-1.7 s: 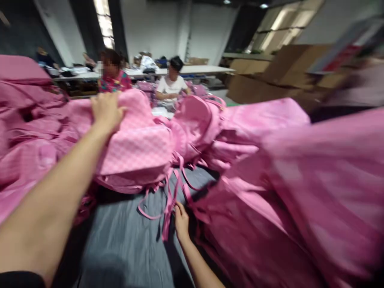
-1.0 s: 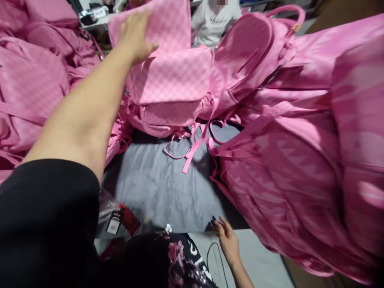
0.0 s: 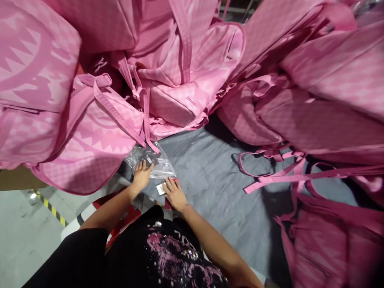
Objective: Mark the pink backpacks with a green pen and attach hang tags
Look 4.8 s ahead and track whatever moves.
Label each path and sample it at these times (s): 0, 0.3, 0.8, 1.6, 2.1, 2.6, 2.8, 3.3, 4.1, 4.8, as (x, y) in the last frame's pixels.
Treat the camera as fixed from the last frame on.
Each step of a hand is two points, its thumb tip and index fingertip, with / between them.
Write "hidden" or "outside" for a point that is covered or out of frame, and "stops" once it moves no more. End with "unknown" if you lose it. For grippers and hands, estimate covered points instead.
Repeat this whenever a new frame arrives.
clear plastic bag of small items: (150, 162) (177, 160) (196, 160) (193, 165) stops
red and black hang tag: (166, 190) (203, 201) (217, 204) (221, 212) (245, 231) outside outside outside outside hidden
left hand: (151, 173)/(153, 165) (185, 176)/(187, 171) (196, 170)/(196, 166) (214, 217)/(213, 217) (199, 224)/(199, 224) outside outside outside outside outside
right hand: (166, 195)/(162, 185) (208, 203)/(207, 193) (232, 193)/(234, 191) (238, 201)/(240, 203) (273, 238)/(264, 231) outside outside outside outside outside

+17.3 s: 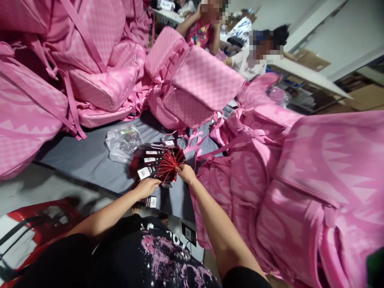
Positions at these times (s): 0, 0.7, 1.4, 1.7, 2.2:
bunch of hang tags with red strings: (157, 164) (171, 165) stops
hang tag with red string: hidden (150, 200) (162, 204) (164, 208) (158, 207)
left hand: (157, 186)/(162, 184) (148, 202)/(148, 203) (182, 196)/(180, 196) (182, 215)/(176, 215) (166, 212)/(161, 217)
right hand: (176, 168)/(179, 173) (191, 180)/(191, 175) (189, 240)/(184, 243) (185, 221)/(180, 215) (188, 217)/(184, 216)

